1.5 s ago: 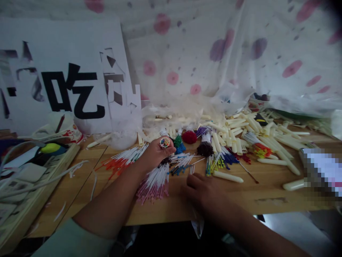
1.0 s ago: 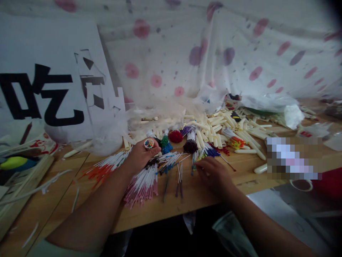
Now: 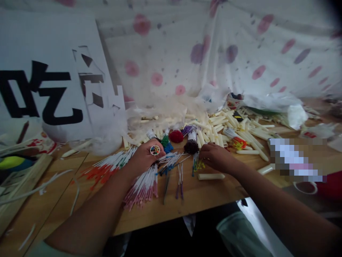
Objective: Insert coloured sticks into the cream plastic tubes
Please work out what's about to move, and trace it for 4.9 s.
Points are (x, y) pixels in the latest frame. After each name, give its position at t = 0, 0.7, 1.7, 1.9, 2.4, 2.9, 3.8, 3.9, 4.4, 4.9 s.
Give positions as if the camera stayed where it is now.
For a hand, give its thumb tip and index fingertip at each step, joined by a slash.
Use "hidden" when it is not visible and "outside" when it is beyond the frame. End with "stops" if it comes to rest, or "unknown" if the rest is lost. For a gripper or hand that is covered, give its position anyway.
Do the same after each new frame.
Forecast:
slotted cream tube with coloured sticks: (154, 150) (153, 149) (149, 144) (146, 142) (147, 144) (154, 150) (160, 152) (160, 153) (161, 145) (162, 146)
yellow-tipped stick: hidden hidden (165, 145) (159, 142) (167, 147) (195, 135) (177, 153) (177, 153) (171, 144) (169, 147)
left hand: (166, 151)/(162, 153) (166, 151)/(161, 153) (164, 148)/(165, 148) (162, 145)/(162, 149) (165, 150)/(165, 153) (162, 146)/(161, 148) (167, 148)/(165, 152) (167, 149)/(165, 153) (159, 149)/(164, 141) (160, 149)/(161, 142)
right hand: (204, 158)/(200, 160) (206, 155)/(202, 156) (167, 144)/(168, 141) (163, 144)/(162, 137) (168, 148)/(163, 145) (208, 140)/(211, 134) (188, 160)/(183, 156) (186, 160)/(182, 156) (178, 149)/(174, 145) (174, 146)/(173, 147)

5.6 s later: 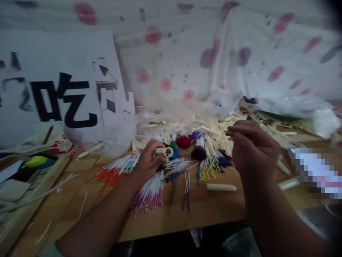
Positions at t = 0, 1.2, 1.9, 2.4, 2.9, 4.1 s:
slotted cream tube with coloured sticks: (165, 152) (164, 164) (157, 156) (150, 152) (165, 163) (171, 163)
blue-tipped stick: hidden (224, 168) (174, 160) (170, 158) (202, 190) (179, 170)
left hand: (169, 157)/(167, 153) (180, 166)/(170, 166) (177, 159)/(176, 159) (172, 158)/(172, 159) (176, 161)/(174, 162) (166, 167)/(176, 157)
right hand: (229, 138)/(226, 133) (230, 172)/(231, 172) (188, 173)/(187, 168) (188, 171)/(185, 166) (226, 209)/(217, 203) (186, 173)/(180, 169)

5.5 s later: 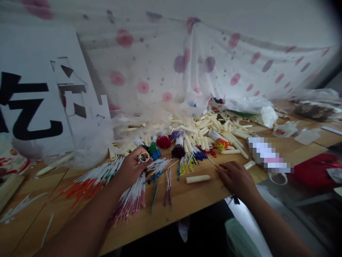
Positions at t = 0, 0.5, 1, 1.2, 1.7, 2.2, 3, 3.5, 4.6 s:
slotted cream tube with coloured sticks: (143, 158) (144, 161) (145, 161) (145, 161) (146, 161) (133, 156) (113, 150) (146, 158) (147, 156)
dark red-tipped stick: (216, 165) (217, 163) (221, 171) (221, 177) (224, 180) (150, 158) (125, 150) hidden (147, 155)
left hand: (154, 157)/(147, 161) (153, 158)/(148, 163) (154, 159)/(149, 163) (154, 159)/(150, 163) (154, 159)/(150, 163) (152, 158)/(153, 156) (135, 150)/(136, 154) (146, 158)/(153, 155) (145, 159)/(151, 154)
right hand: (219, 171)/(218, 167) (224, 165)/(225, 169) (234, 181)/(225, 176) (245, 193)/(228, 178) (241, 192)/(231, 186) (167, 163)/(167, 159) (146, 159)/(141, 157) unknown

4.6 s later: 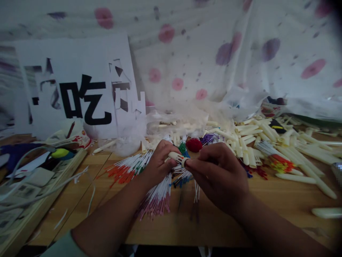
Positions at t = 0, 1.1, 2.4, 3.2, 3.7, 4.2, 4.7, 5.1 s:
slotted cream tube with coloured sticks: (178, 158) (175, 152) (156, 146) (161, 145) (158, 144) (172, 157) (176, 159) (173, 154)
cream plunger cap: hidden hidden hidden hidden (176, 159) (190, 161) (185, 163) (186, 154)
left hand: (177, 162)/(182, 156) (171, 154)/(174, 153) (173, 153)/(169, 156) (169, 148)/(166, 152) (167, 147)/(164, 151) (173, 158)/(173, 161) (176, 160)/(173, 163) (174, 158)/(174, 158)
right hand: (191, 165)/(190, 166) (200, 160)/(189, 154) (222, 181)/(215, 177) (187, 156)/(186, 156) (181, 160)/(179, 157) (192, 168)/(194, 159) (182, 169)/(183, 161) (192, 157)/(188, 153)

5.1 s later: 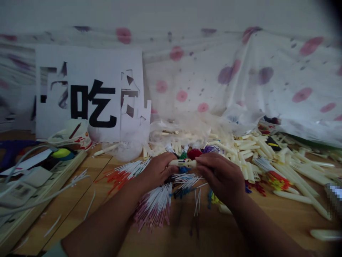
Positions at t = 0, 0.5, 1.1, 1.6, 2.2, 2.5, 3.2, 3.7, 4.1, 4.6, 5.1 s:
slotted cream tube with coloured sticks: (179, 163) (180, 163) (182, 170) (182, 168) (180, 163) (181, 163) (185, 163) (183, 163) (181, 138) (167, 130) hidden
cream plunger cap: (193, 164) (191, 163) (191, 175) (192, 168) (189, 161) (190, 162) (192, 155) (189, 158) (194, 133) hidden hidden
left hand: (179, 167)/(178, 167) (181, 167)/(172, 167) (180, 172)/(182, 169) (183, 174)/(176, 173) (180, 166)/(175, 166) (181, 168)/(175, 167) (188, 168)/(185, 177) (186, 169)/(183, 177) (164, 149)/(164, 147) (160, 147)/(157, 151) (174, 158)/(167, 160)
right hand: (198, 167)/(195, 163) (197, 163)/(195, 166) (196, 182)/(196, 179) (197, 169)/(196, 171) (193, 162)/(192, 163) (193, 162)/(192, 164) (190, 167)/(192, 154) (195, 159)/(188, 155) (197, 130)/(195, 134) (174, 134)/(172, 130) unknown

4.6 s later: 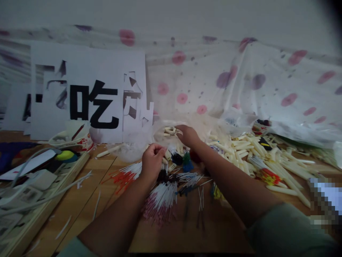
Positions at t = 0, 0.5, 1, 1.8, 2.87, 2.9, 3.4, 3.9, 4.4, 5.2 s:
plain cream plastic tube: hidden hidden hidden (223, 163) (200, 165) (209, 161) hidden hidden hidden hidden
empty slotted cream tube: hidden hidden hidden hidden hidden hidden hidden hidden (186, 155) (114, 130)
left hand: (167, 147)/(164, 151) (180, 158)/(173, 160) (182, 158)/(173, 162) (182, 157)/(177, 161) (191, 174)/(192, 167) (189, 171)/(190, 166) (180, 160)/(173, 164) (174, 150)/(170, 154) (187, 164)/(186, 156) (125, 131)/(124, 135)

